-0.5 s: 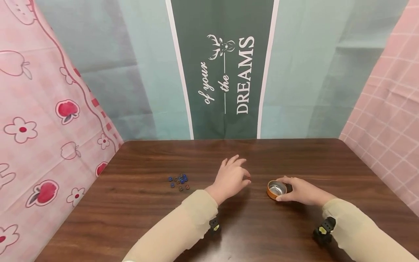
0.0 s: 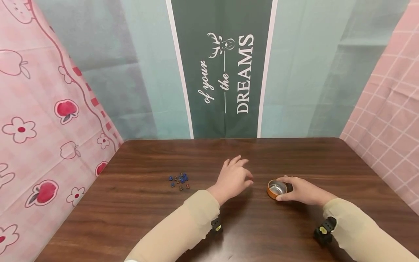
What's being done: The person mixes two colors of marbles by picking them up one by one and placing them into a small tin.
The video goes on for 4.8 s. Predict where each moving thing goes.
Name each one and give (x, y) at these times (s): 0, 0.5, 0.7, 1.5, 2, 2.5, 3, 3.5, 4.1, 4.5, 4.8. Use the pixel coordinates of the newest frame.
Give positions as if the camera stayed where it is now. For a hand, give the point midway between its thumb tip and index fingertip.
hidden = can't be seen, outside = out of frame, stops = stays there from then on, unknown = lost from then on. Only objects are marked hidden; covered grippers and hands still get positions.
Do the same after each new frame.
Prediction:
small red glass marble: (251, 179) (254, 179) (256, 180) (267, 182) (273, 184) (276, 187) (277, 187) hidden hidden hidden hidden
left hand: (258, 183) (260, 184) (263, 184) (273, 186) (280, 188) (283, 190) (284, 191) (284, 192) (275, 187) (263, 182) (252, 179)

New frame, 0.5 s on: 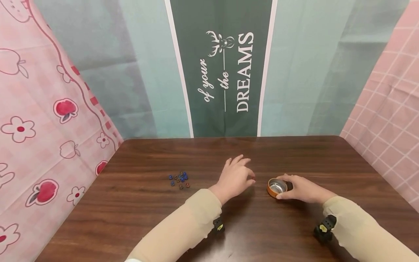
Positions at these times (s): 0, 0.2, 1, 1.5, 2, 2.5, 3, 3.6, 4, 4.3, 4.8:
small red glass marble: (254, 178) (256, 179) (266, 181) (273, 183) (275, 186) (277, 186) hidden hidden hidden hidden hidden
left hand: (259, 183) (262, 183) (273, 185) (280, 187) (283, 189) (284, 189) (283, 191) (274, 185) (263, 181) (252, 178) (240, 179)

